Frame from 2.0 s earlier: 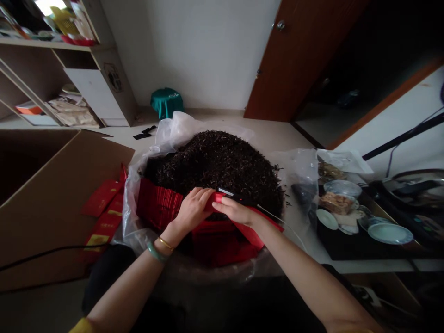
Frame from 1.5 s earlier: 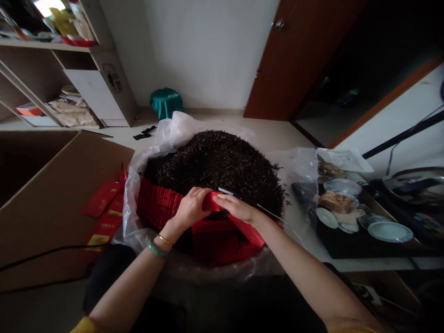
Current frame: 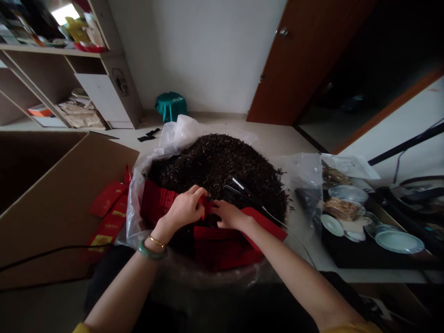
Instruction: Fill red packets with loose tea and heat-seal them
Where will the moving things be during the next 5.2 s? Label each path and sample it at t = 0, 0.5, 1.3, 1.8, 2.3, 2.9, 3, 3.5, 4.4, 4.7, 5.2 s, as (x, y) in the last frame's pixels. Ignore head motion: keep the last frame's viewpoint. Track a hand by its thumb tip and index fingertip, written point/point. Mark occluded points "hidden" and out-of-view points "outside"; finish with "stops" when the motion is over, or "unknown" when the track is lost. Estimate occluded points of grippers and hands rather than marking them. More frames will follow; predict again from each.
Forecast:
red tea packet with gold label: (204, 205) (211, 210) stops
left hand: (200, 204)/(207, 197) (205, 204)/(209, 203) (205, 206)/(211, 205) (206, 203)/(211, 203) (200, 203)/(205, 202) (203, 202)/(210, 198) (204, 202)/(209, 200) (204, 206)/(208, 204) (205, 210)/(202, 209) stops
right hand: (219, 221)/(208, 215) (220, 188)/(224, 183) (219, 199)/(208, 193) (223, 202)/(210, 198) (221, 216)/(214, 205) (221, 197)/(217, 192) (219, 195)/(214, 186) (209, 217)/(209, 209) (216, 212)/(217, 214) (218, 206)/(218, 210) (212, 210)/(213, 210)

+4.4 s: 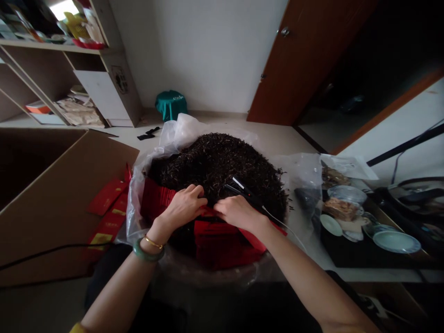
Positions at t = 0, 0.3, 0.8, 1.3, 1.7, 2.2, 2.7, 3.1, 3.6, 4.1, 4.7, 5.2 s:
red tea packet with gold label: (209, 212) (212, 212) (211, 211) (211, 206) (208, 206) (209, 206) (210, 206) (214, 204) (213, 200) (211, 205) (212, 199) (211, 201)
left hand: (205, 208)/(202, 207) (208, 211)/(206, 210) (206, 208)/(206, 207) (204, 202)/(206, 202) (201, 200)/(206, 200) (203, 200)/(206, 199) (203, 199)/(207, 198) (210, 196)/(210, 185) (208, 191)/(206, 191) (210, 192)/(209, 192) stops
right hand: (216, 211)/(218, 213) (218, 205)/(219, 209) (213, 209)/(214, 209) (212, 191)/(208, 186) (212, 193)/(211, 193) (215, 194)/(209, 188) (218, 202)/(214, 193) (217, 192)/(217, 186) (218, 190)/(219, 191) (214, 193)/(216, 191) (213, 198)/(213, 199) (215, 200)/(220, 202)

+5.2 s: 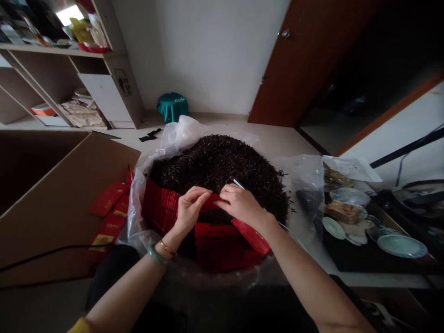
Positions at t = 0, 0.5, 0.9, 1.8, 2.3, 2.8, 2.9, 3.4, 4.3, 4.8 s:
red tea packet with gold label: (212, 203) (211, 203) (210, 206) (212, 210) (210, 207) (210, 211) (210, 211) (209, 211) (209, 211) (212, 215)
black handheld heat sealer: (243, 188) (243, 188) (243, 188) (243, 188) (242, 193) (224, 195) (224, 196) (221, 197) (219, 194) (223, 184)
left hand: (209, 193)/(211, 195) (210, 194)/(212, 195) (209, 192)/(211, 194) (224, 207)/(220, 204) (222, 203)/(218, 200) (222, 205)/(219, 203) (222, 206)/(219, 203) (222, 205)/(219, 202) (221, 202)/(218, 203) (216, 197)/(215, 202)
right hand: (215, 202)/(221, 204) (214, 200)/(215, 200) (216, 195)/(215, 191) (216, 194)/(215, 193) (240, 198)/(242, 190) (224, 203)/(220, 190) (223, 204)/(219, 193) (222, 203)/(217, 194) (222, 201)/(219, 190) (215, 199)/(218, 179)

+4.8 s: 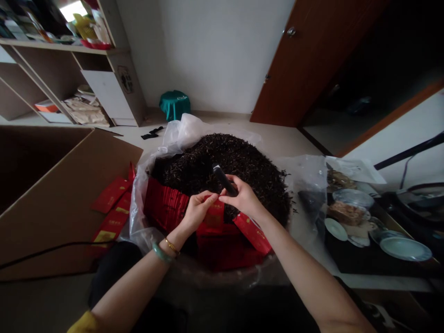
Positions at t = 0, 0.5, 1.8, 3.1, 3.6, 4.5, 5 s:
red tea packet with gold label: (214, 214) (213, 214) (117, 228) stops
black handheld heat sealer: (228, 183) (234, 178) (239, 193) hidden hidden (244, 197) (244, 197)
red tea packet with gold label: hidden hidden hidden (213, 205) (213, 206) (215, 197) (217, 196)
left hand: (219, 195)/(218, 201) (213, 186)/(215, 198) (203, 213)/(207, 218) (209, 197)/(212, 185) (210, 197)/(215, 188) (217, 201)/(215, 186) (214, 200)/(213, 190)
right hand: (218, 198)/(221, 178) (225, 191)/(229, 175) (234, 201)/(233, 190) (218, 197)/(211, 185) (218, 196)/(212, 186) (212, 197)/(212, 197) (211, 200)/(208, 198)

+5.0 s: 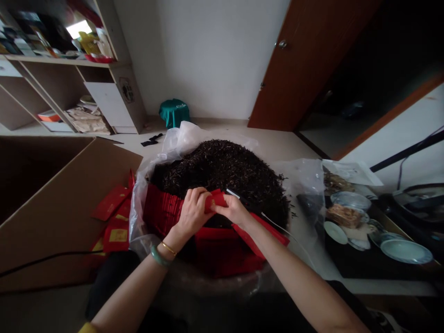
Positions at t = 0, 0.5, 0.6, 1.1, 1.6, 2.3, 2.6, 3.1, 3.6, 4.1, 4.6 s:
red tea packet with gold label: (215, 201) (215, 202) (216, 203) (216, 203) (214, 205) (204, 195) (205, 195) (210, 201) (206, 209) (206, 211) (209, 214)
red tea packet with gold label: hidden hidden hidden hidden hidden (212, 207) (204, 190) stops
left hand: (213, 205)/(211, 195) (213, 205)/(212, 195) (215, 208)/(214, 196) (213, 210)/(216, 194) (211, 209)/(216, 193) (206, 201)/(203, 187) (205, 202)/(202, 187) (211, 210)/(210, 194) (198, 206)/(205, 200) (200, 200)/(204, 201) (203, 205)/(207, 205)
right hand: (209, 205)/(207, 203) (210, 206)/(206, 202) (210, 209)/(205, 206) (216, 195)/(205, 206) (217, 193)/(205, 206) (220, 206)/(220, 215) (218, 217)/(208, 207) (218, 231)/(208, 212) (219, 230)/(206, 219) (221, 220)/(213, 211) (216, 201)/(217, 189)

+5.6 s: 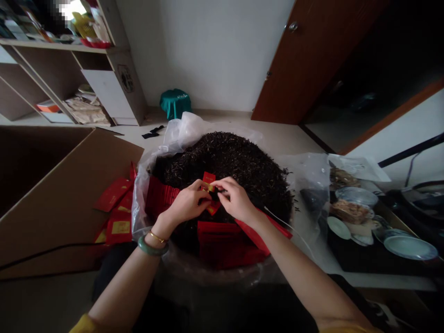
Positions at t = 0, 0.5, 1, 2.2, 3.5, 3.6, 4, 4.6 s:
left hand: (209, 201)/(212, 202) (209, 200)/(211, 201) (209, 196)/(210, 198) (199, 204)/(207, 203) (210, 203)/(212, 205) stops
right hand: (219, 193)/(208, 187) (219, 196)/(207, 182) (217, 201)/(216, 196) (220, 222)/(214, 207) (214, 205)/(210, 197) (216, 204)/(212, 199) (212, 209)/(213, 202) (214, 204)/(212, 205)

